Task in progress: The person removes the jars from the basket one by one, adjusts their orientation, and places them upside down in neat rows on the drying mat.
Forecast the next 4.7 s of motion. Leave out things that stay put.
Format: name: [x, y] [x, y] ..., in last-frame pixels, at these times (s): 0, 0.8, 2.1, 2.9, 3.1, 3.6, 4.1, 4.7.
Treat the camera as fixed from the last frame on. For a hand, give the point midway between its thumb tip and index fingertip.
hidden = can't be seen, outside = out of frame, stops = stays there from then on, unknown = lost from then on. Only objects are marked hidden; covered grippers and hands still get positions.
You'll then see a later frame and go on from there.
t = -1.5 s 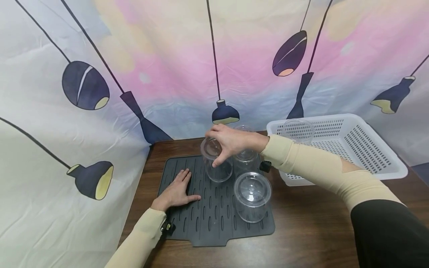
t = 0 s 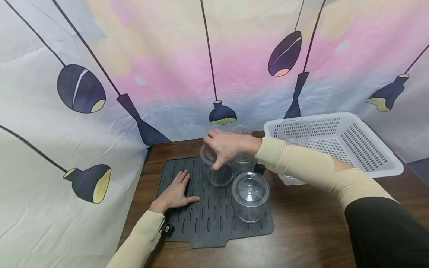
right hand: [202, 155] [203, 158] [212, 123] [256, 107] [267, 105] [293, 109] [298, 120] [298, 125]

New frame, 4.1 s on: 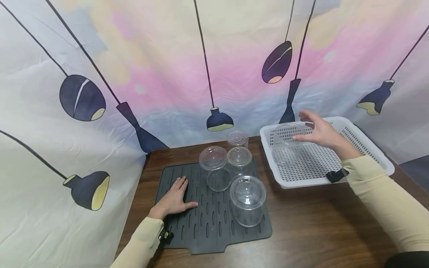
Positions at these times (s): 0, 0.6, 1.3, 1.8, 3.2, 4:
large clear plastic jar: [289, 146] [289, 146] [289, 146] [288, 145] [288, 143] [293, 136]
right hand: [292, 124] [292, 128] [290, 133] [289, 136] [289, 138] [293, 129]

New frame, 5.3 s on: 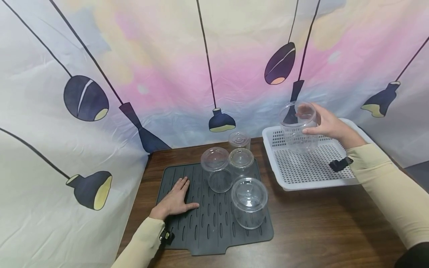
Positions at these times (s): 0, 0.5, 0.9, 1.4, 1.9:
large clear plastic jar: [300, 128] [296, 124] [290, 122] [284, 120] [276, 120]
right hand: [296, 119] [290, 116] [284, 117] [277, 117] [270, 117]

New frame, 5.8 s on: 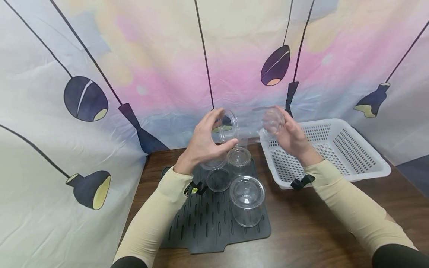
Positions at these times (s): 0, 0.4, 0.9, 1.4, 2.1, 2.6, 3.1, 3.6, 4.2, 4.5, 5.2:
large clear plastic jar: [251, 124] [251, 125] [253, 125] [256, 124] [256, 127] [253, 136] [240, 146] [228, 157] [220, 165] [217, 171] [211, 181]
left hand: [226, 124] [225, 124] [227, 124] [218, 127] [192, 138] [184, 154] [179, 169] [179, 175] [180, 180] unknown
right hand: [273, 114] [271, 118] [269, 119] [273, 116] [274, 115] [270, 117] [259, 125] [243, 133] [224, 147] [217, 156] [204, 170]

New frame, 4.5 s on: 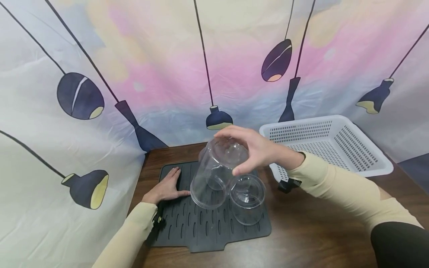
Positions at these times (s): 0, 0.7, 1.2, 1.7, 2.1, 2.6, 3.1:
large clear plastic jar: [217, 171] [211, 181] [209, 188] [209, 196] [210, 197] [212, 199] [212, 200]
right hand: [217, 155] [204, 170] [199, 180] [198, 189] [198, 192] stops

